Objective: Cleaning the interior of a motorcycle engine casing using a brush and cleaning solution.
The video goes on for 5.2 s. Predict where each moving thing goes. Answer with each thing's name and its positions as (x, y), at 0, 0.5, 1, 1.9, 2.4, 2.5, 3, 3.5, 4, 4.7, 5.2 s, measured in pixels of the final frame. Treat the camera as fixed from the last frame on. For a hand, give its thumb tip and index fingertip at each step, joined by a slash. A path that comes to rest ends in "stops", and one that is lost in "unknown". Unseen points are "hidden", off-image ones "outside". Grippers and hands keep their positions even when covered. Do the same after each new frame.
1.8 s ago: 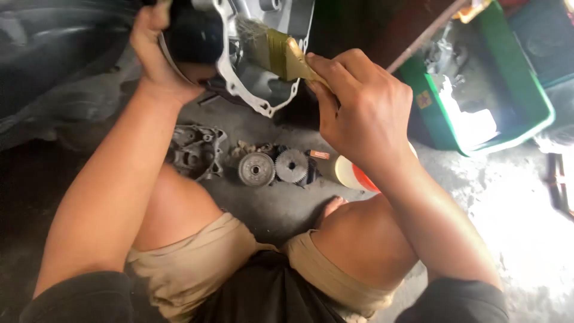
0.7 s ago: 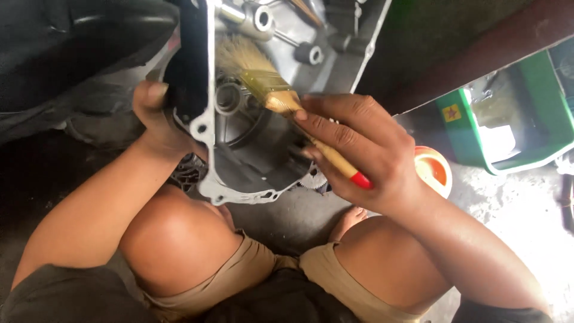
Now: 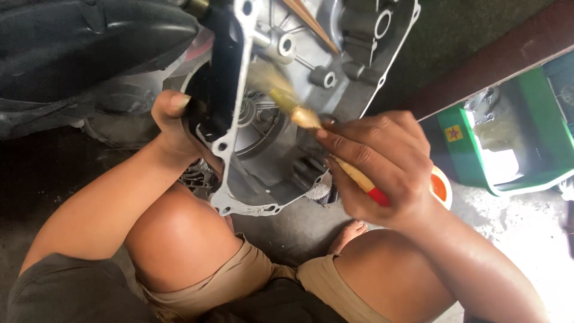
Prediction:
wooden paintbrush with red tip: (312, 124) (343, 145) (339, 141) (344, 138) (333, 136) (320, 149) (346, 112) (341, 114) (390, 122) (387, 89) (392, 96)
left hand: (186, 98)/(235, 69) (184, 129)/(236, 100) (182, 90)/(214, 53) (191, 98)/(239, 89) (188, 93)/(233, 92) (188, 93)/(231, 97) (194, 99)/(238, 101) (195, 104)/(243, 101) (198, 111)/(228, 130) (203, 112)/(232, 130) (206, 105)/(232, 138)
right hand: (332, 150)/(320, 138) (359, 138)/(361, 163) (352, 148)/(344, 144) (351, 148)/(343, 148) (336, 151)/(334, 150) (333, 164)/(328, 167) (351, 137)/(352, 136) (345, 150)/(345, 144) (407, 129)/(405, 150) (381, 100)/(389, 99) (399, 105)/(397, 104)

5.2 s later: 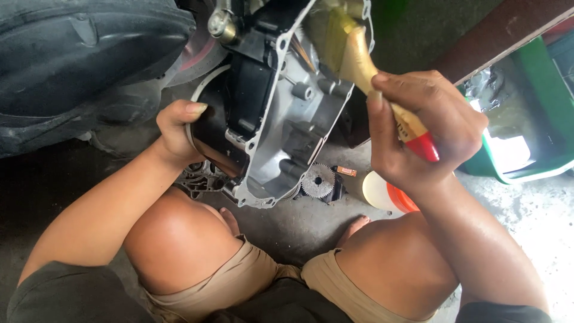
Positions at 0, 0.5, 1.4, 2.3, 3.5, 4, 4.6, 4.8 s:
wooden paintbrush with red tip: (372, 81) (391, 62) (377, 83) (351, 74) (368, 71) (355, 80) (368, 73) (361, 76)
left hand: (199, 107)/(227, 138) (206, 91)/(250, 108) (208, 92)/(246, 100) (206, 82)/(239, 77) (217, 95)/(246, 110) (216, 97)/(244, 100) (224, 106)/(249, 108) (219, 98)/(247, 103)
right hand: (380, 89)/(379, 88) (399, 67)/(399, 71) (387, 87)/(386, 95) (354, 91)/(358, 92) (383, 73)/(378, 82) (363, 87)/(359, 85) (381, 77)/(378, 78) (362, 90)/(365, 89)

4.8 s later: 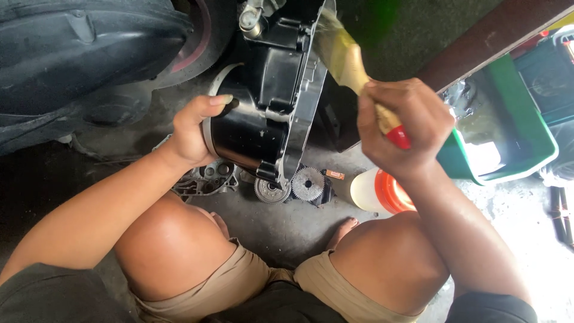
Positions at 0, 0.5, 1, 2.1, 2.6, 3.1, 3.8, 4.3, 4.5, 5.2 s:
black and silver engine casing: (269, 94) (267, 87) (267, 90) (269, 97) (264, 95) (254, 91) (258, 93) stops
wooden paintbrush with red tip: (361, 81) (364, 71) (371, 77) (351, 92) (329, 108) (337, 93) (333, 100) (312, 154) (319, 121) (314, 140)
left hand: (219, 99)/(246, 105) (212, 97)/(239, 96) (201, 94)/(237, 88) (195, 110)/(228, 129) (197, 108)/(219, 131) (183, 96)/(238, 101) (190, 96)/(226, 101) (196, 105)/(213, 120) (193, 103)/(222, 119) (189, 94)/(237, 91)
right hand: (361, 94)/(365, 94) (366, 87)/(369, 84) (380, 82)/(380, 84) (355, 103)/(363, 110) (330, 121)/(339, 120) (349, 112)/(358, 125) (378, 121)/(339, 125) (324, 170)/(316, 167) (333, 146)/(329, 145) (336, 168)/(319, 160)

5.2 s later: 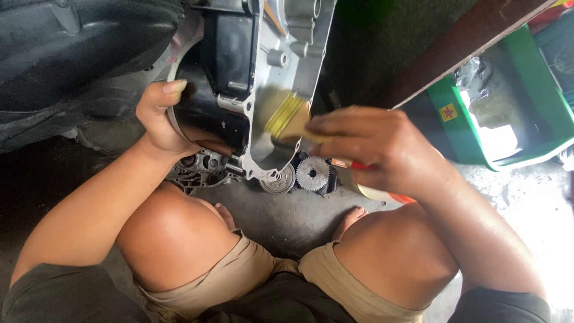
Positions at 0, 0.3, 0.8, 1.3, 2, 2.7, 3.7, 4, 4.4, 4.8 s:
black and silver engine casing: (251, 83) (253, 83) (254, 86) (240, 76) (251, 81) (251, 76) (261, 98) (258, 90) stops
wooden paintbrush with red tip: (307, 130) (326, 135) (321, 140) (332, 114) (328, 129) (325, 137) (305, 118) (298, 134) (310, 108) (269, 136)
left hand: (178, 85)/(228, 80) (184, 93)/(199, 114) (186, 98)/(210, 117) (169, 84)/(215, 91) (187, 94)/(204, 119) (185, 95)/(205, 116) (161, 103)/(213, 62) (169, 93)/(222, 83) (174, 88)/(228, 83) (179, 88)/(230, 76)
right hand: (331, 159)/(313, 151) (333, 146)/(337, 146) (326, 153)/(333, 155) (337, 124)/(347, 125) (328, 138)/(339, 138) (327, 148)/(334, 148) (319, 138)/(326, 136) (303, 153)/(317, 152) (323, 113)/(334, 125) (303, 182)/(288, 170)

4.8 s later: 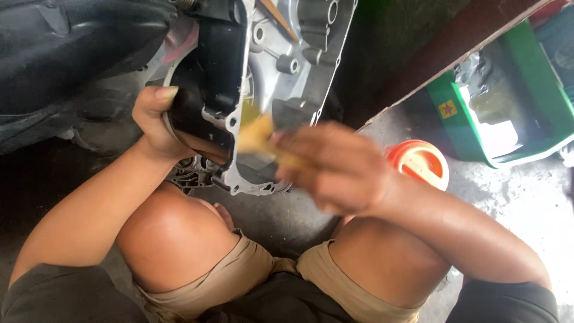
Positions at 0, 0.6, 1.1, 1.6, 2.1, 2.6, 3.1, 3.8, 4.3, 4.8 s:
black and silver engine casing: (254, 88) (248, 93) (249, 96) (248, 95) (260, 96) (257, 93) (261, 97) (256, 92) (248, 99) (265, 99)
wooden paintbrush with red tip: (262, 139) (288, 142) (269, 107) (258, 150) (263, 139) (264, 133) (262, 118) (265, 120) (308, 138) (303, 155)
left hand: (172, 89)/(224, 76) (146, 85)/(195, 54) (146, 82)/(197, 92) (148, 81)/(185, 40) (173, 85)/(221, 94) (174, 83)/(218, 85) (172, 84)/(215, 88) (169, 82)/(214, 80) (146, 83)/(188, 75) (183, 98)/(232, 97)
right hand: (297, 186)/(283, 172) (299, 158)/(310, 153) (310, 159)/(290, 148) (290, 193)/(288, 191) (290, 186)/(298, 186) (294, 177)/(293, 172) (282, 174)/(284, 165) (288, 171)/(285, 165) (308, 159)/(327, 150) (282, 165)/(306, 161)

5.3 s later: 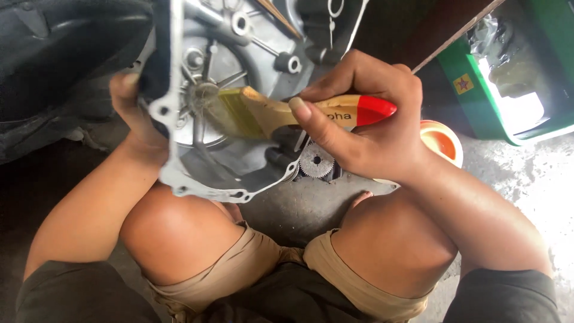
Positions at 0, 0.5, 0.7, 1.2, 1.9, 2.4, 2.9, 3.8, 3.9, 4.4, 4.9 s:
black and silver engine casing: (240, 90) (257, 94) (258, 94) (237, 90) (242, 90) (242, 87) (247, 87) (228, 81) (225, 81) (233, 87) (224, 83)
wooden paintbrush with red tip: (287, 111) (287, 111) (287, 110) (294, 125) (311, 93) (298, 105) (290, 107) (263, 109) (264, 108) (288, 87) (279, 80)
left hand: (136, 73)/(184, 57) (166, 98)/(218, 84) (168, 99)/(208, 91) (128, 76)/(180, 61) (142, 86)/(183, 54) (152, 85)/(212, 70) (164, 90)/(223, 72) (126, 68)/(164, 54) (122, 72)/(166, 55) (135, 77)/(187, 71) (123, 69)/(168, 49)
right hand: (294, 104)/(318, 104) (293, 103)/(312, 96) (289, 104)/(313, 102) (304, 111)/(330, 115) (322, 72)/(343, 91) (304, 85)/(332, 110) (284, 102)/(306, 106) (274, 137)/(288, 131) (276, 140)/(292, 133) (298, 89)/(321, 88) (296, 76)/(322, 90)

